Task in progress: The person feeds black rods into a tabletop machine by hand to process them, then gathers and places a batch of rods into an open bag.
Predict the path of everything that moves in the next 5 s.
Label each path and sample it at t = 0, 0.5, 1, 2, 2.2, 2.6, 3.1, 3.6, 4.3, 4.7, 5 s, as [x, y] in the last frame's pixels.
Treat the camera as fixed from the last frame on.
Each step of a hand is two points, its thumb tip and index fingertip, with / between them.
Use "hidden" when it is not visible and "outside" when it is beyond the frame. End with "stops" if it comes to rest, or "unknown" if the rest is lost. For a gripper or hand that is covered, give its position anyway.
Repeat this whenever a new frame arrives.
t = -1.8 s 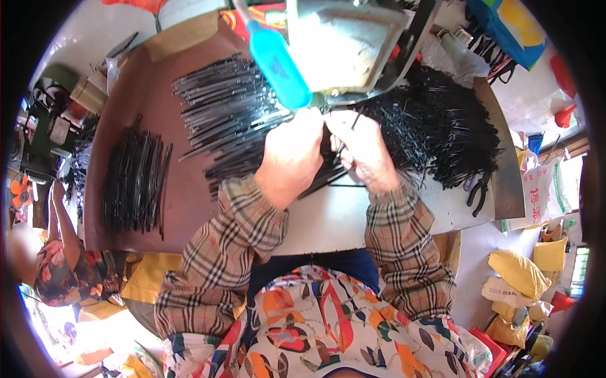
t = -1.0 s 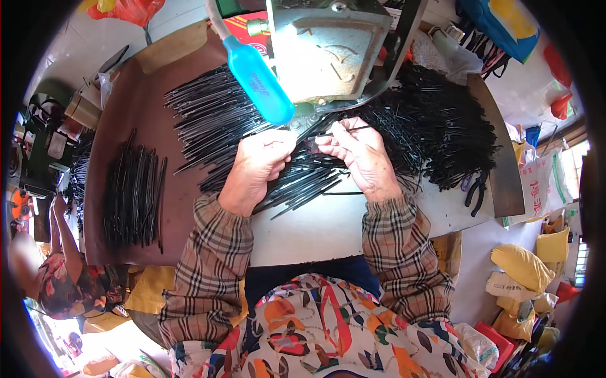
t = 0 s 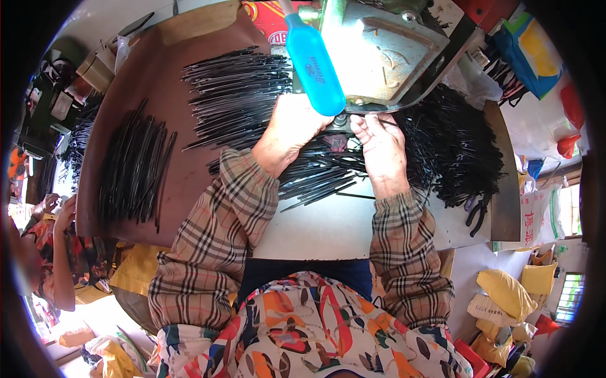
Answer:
folded black hinged rod: [343, 113] [339, 116] [341, 113] [339, 173] [333, 179] [312, 197] [302, 207] [301, 203] [296, 200] [302, 185] [304, 190]
thin black wire rod: hidden hidden hidden hidden hidden hidden hidden [448, 204] [398, 199] [336, 204] [338, 206]
left hand: [334, 113]/[334, 113] [329, 114]/[322, 124] [327, 111]/[320, 115] [291, 178]/[307, 170] [289, 183]/[304, 174] [283, 185]/[278, 169] [296, 169]/[303, 148] [303, 167]/[304, 147] [320, 168]/[310, 142] [318, 158]/[320, 138] [321, 158]/[325, 139]
right hand: [370, 111]/[366, 112] [370, 112]/[365, 108] [368, 111]/[364, 108] [358, 190]/[365, 174] [354, 193]/[357, 177] [337, 214]/[331, 201] [453, 210]/[457, 202] [458, 213]/[456, 204] [412, 174]/[411, 159] [333, 141]/[330, 141] [333, 146]/[329, 147]

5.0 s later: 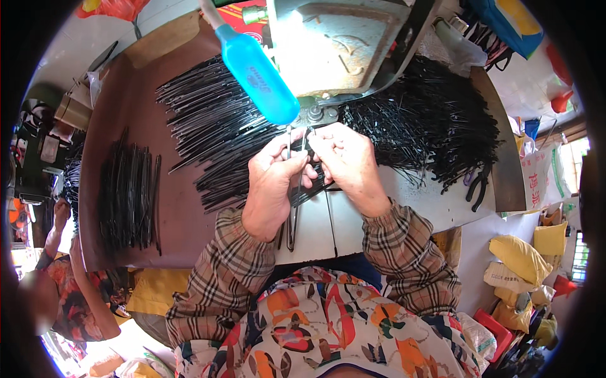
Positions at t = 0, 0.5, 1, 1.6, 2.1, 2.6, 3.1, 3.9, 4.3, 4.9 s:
folded black hinged rod: [294, 191] [299, 189] [301, 189] [303, 176] [301, 177] [300, 176] [298, 173] [298, 166] [302, 167] [303, 168]
thin black wire rod: [329, 203] [330, 202] [329, 200] [332, 184] [332, 188] [332, 187] [310, 187] [318, 179] [321, 182] [332, 181]
left hand: [305, 157]/[306, 135] [308, 155]/[309, 134] [310, 152]/[312, 131] [320, 129]/[318, 112] [320, 130]/[324, 115] [307, 177]/[314, 169] [307, 181]/[312, 166] [309, 167]/[316, 156] [315, 167]/[320, 157] [312, 165]/[322, 154]
right hand: [314, 142]/[311, 144] [317, 141]/[314, 145] [318, 139]/[316, 142] [322, 119]/[316, 125] [326, 116]/[320, 124] [327, 117]/[323, 125] [323, 129]/[318, 129] [326, 119]/[316, 119] [328, 120]/[323, 120] [326, 117]/[322, 126]

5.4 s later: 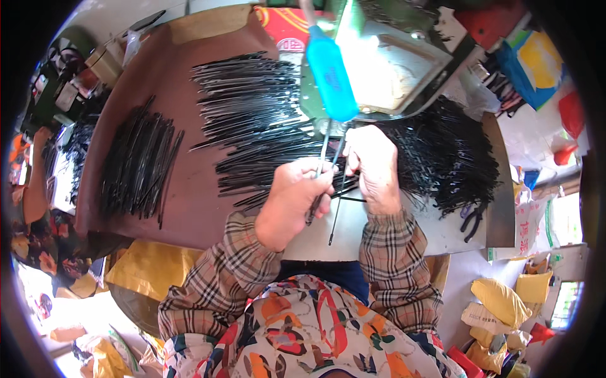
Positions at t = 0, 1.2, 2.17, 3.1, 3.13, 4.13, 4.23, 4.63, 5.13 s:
folded black hinged rod: [321, 170] [171, 176] stops
long black rod: [351, 199] [323, 199] [319, 186] [332, 147] [332, 146] [332, 144] [334, 142] [336, 137] [334, 135]
short black rod: hidden hidden [431, 182] [348, 147] [348, 146] [346, 141] [348, 140] [349, 134] [347, 133]
left hand: [333, 174]/[336, 173] [316, 212]/[321, 202] [314, 191]/[318, 183] [327, 154]/[330, 147] [328, 153]/[330, 147] [328, 149]/[331, 138] [330, 147]/[332, 136] [331, 142]/[335, 130] [333, 139]/[336, 128]
right hand: [357, 139]/[351, 137] [343, 208]/[350, 205] [429, 184]/[430, 182] [355, 151]/[350, 144] [355, 150]/[350, 144] [353, 145]/[350, 146] [354, 144]/[352, 146] [353, 140]/[351, 142] [353, 138]/[352, 139]

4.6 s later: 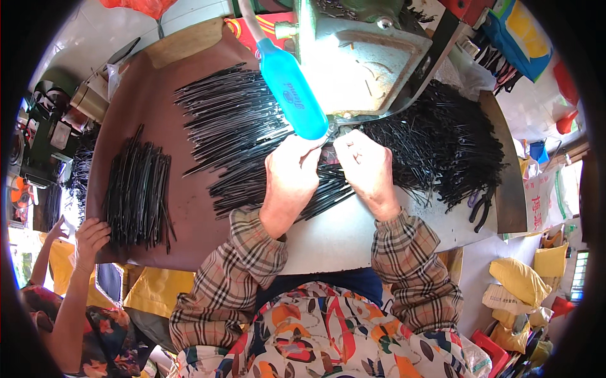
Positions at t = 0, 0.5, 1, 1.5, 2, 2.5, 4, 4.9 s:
long black rod: [322, 144] [319, 143] [324, 137] [322, 140] [325, 140] [328, 162] [319, 147] [325, 147]
short black rod: [335, 138] [333, 137] [337, 133] [335, 137] [340, 139] [347, 159] [342, 161] [351, 160]
left hand: [318, 150]/[320, 137] [318, 147]/[320, 135] [318, 135]/[322, 129] [314, 145]/[327, 130] [313, 148]/[326, 138] [331, 162]/[328, 165] [310, 154]/[316, 147] [319, 157]/[325, 153]
right hand: [340, 145]/[339, 147] [340, 142]/[339, 143] [345, 138]/[341, 139] [347, 138]/[341, 146] [349, 139]/[344, 142] [355, 164]/[351, 157] [335, 154]/[329, 157] [342, 154]/[332, 155]

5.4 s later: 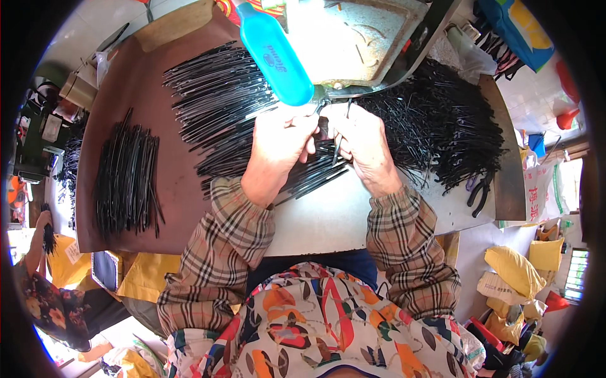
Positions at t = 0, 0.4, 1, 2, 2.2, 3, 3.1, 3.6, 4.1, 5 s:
left hand: [317, 121]/[320, 121] [312, 126]/[316, 114] [308, 124]/[313, 116] [306, 127]/[314, 111] [306, 136]/[317, 111] [308, 113]/[312, 109] [306, 114]/[310, 113] [304, 126]/[306, 120] [307, 125]/[308, 118] [307, 126]/[317, 113]

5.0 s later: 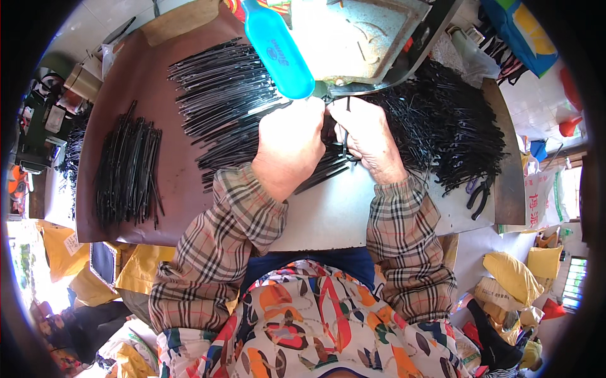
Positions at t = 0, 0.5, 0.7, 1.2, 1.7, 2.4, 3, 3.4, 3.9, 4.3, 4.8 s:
long black rod: [325, 102] [318, 113] [313, 109] [318, 114] [320, 114] [332, 101] [334, 100] [333, 98] [334, 96] [318, 154] [303, 177]
short black rod: [347, 121] [348, 126] [350, 110] [358, 114] [357, 115] [367, 99] [373, 103] [368, 101] [371, 100] [360, 158] [326, 200]
left hand: [310, 124]/[321, 111] [307, 123]/[309, 118] [296, 122]/[297, 131] [300, 124]/[302, 128] [302, 117]/[303, 120] [312, 99]/[312, 103] [315, 96]/[317, 100] [315, 94]/[312, 101] [317, 95]/[308, 102] [296, 159]/[295, 149] [283, 150]/[294, 152]
right hand: [339, 110]/[334, 121] [344, 113]/[337, 120] [346, 106]/[342, 109] [353, 105]/[351, 106] [353, 106]/[351, 107] [366, 97]/[362, 96] [371, 94]/[366, 94] [368, 93]/[364, 94] [365, 95]/[362, 94] [377, 158]/[379, 156] [339, 215]/[337, 204]

